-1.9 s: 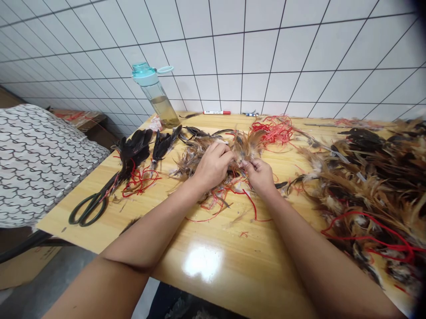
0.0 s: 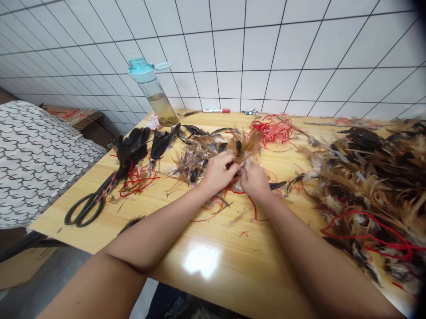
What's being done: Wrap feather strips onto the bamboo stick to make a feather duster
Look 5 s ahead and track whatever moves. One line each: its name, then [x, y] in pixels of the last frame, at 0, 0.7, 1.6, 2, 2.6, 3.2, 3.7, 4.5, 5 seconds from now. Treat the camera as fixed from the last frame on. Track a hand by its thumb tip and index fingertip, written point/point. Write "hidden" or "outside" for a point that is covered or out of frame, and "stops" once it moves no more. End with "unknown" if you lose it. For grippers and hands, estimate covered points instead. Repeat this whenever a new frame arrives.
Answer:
bunch of brown feathers: [247, 148] [244, 146] [242, 144] [241, 144] [242, 145] [259, 139] [262, 138] [267, 138] [255, 140]
left hand: [240, 163]/[234, 172] [239, 161]/[236, 166] [242, 161]/[243, 162] [241, 160]/[242, 159] [243, 162]/[243, 161] [237, 156]/[240, 150] [242, 140]/[246, 141] [239, 149]/[242, 151] [244, 156]/[246, 158]
right hand: [242, 169]/[237, 170] [240, 165]/[238, 169] [244, 163]/[237, 167] [240, 166]/[238, 170] [242, 165]/[239, 171] [255, 155]/[253, 164] unknown

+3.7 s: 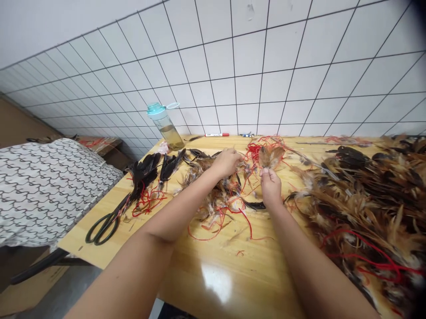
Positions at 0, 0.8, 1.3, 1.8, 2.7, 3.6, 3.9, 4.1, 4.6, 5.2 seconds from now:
bunch of brown feathers: [254, 161] [259, 160] [248, 162] [247, 164] [254, 162] [243, 169] [241, 165] [239, 163] [241, 165] [244, 164]
left hand: [237, 162]/[242, 162] [233, 171]/[236, 173] [239, 177]/[241, 179] [238, 177]/[238, 180] [236, 172]/[238, 172] [243, 185]/[239, 186] [241, 178]/[238, 181] [241, 177]/[240, 178] [237, 176]/[237, 175] [232, 209]/[232, 211]

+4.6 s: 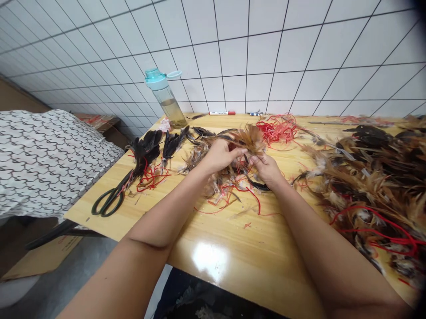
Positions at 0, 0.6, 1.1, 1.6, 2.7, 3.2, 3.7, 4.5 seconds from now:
bunch of brown feathers: [252, 141] [254, 140] [253, 141] hidden [252, 142] [255, 138] [260, 136] [252, 141]
piece of red string: [152, 176] [152, 176] [152, 176] [152, 176] [155, 171] [135, 145] [162, 157] [229, 159]
left hand: [249, 151]/[247, 150] [240, 186]/[240, 188] [250, 192]/[256, 193] [225, 162]/[225, 163] [156, 175]/[158, 175] [141, 136]/[139, 137] [167, 143]/[165, 146] [226, 151]/[230, 150]

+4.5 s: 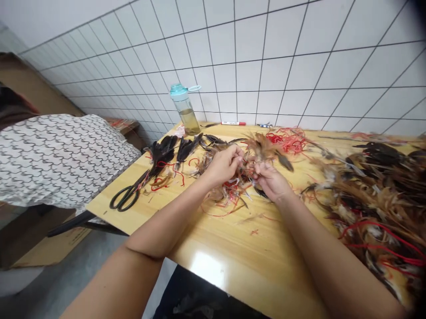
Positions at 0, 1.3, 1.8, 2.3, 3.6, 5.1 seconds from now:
bunch of brown feathers: [263, 151] [234, 174] [245, 165] [236, 163] [250, 157] [240, 172]
piece of red string: [240, 166] [241, 168] [245, 170] [249, 171] [255, 166] [247, 176]
left hand: [237, 158]/[241, 158] [234, 160]/[234, 164] [255, 180]/[252, 184] [243, 167]/[241, 172] [247, 171]/[247, 175] [246, 171]/[249, 173]
right hand: [256, 162]/[259, 172] [249, 176]/[242, 179] [258, 172]/[257, 174] [250, 171]/[248, 180] [252, 170]/[256, 172] [246, 176]/[247, 182]

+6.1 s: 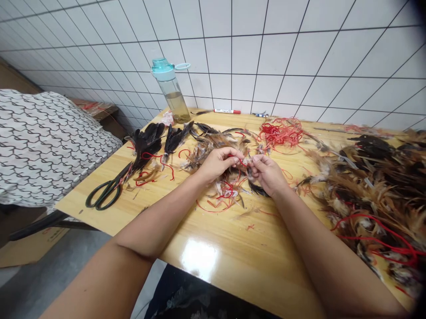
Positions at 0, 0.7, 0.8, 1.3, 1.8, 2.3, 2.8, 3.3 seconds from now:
bunch of brown feathers: [235, 162] [237, 160] [238, 160] [237, 161] [236, 165] [242, 159] [249, 161] [249, 158]
piece of red string: [243, 163] [243, 166] [242, 166] [242, 165] [244, 168] [245, 167] [247, 173] [246, 166]
left hand: [241, 160]/[243, 159] [241, 167]/[246, 167] [241, 166]/[245, 166] [238, 164]/[245, 166] [243, 165]/[244, 168] [240, 166]/[240, 169] [241, 172]/[241, 175] [242, 163]/[241, 165]
right hand: [250, 157]/[253, 162] [247, 166]/[242, 168] [246, 166]/[243, 168] [244, 167]/[241, 166] [248, 166]/[245, 169] [257, 165]/[254, 168] stops

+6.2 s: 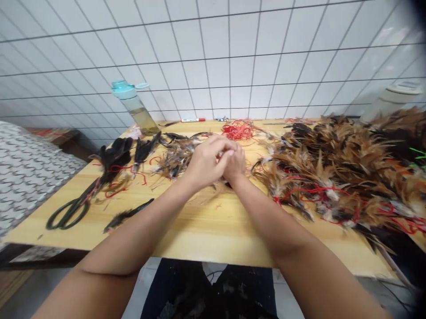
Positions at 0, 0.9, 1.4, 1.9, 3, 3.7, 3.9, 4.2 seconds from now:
left hand: [231, 153]/[235, 155] [199, 169]/[203, 170] [209, 203]/[206, 195] [197, 172]/[198, 174] [204, 175]/[209, 173] [212, 174]/[216, 176] [213, 177]/[215, 178] [213, 180]/[213, 179]

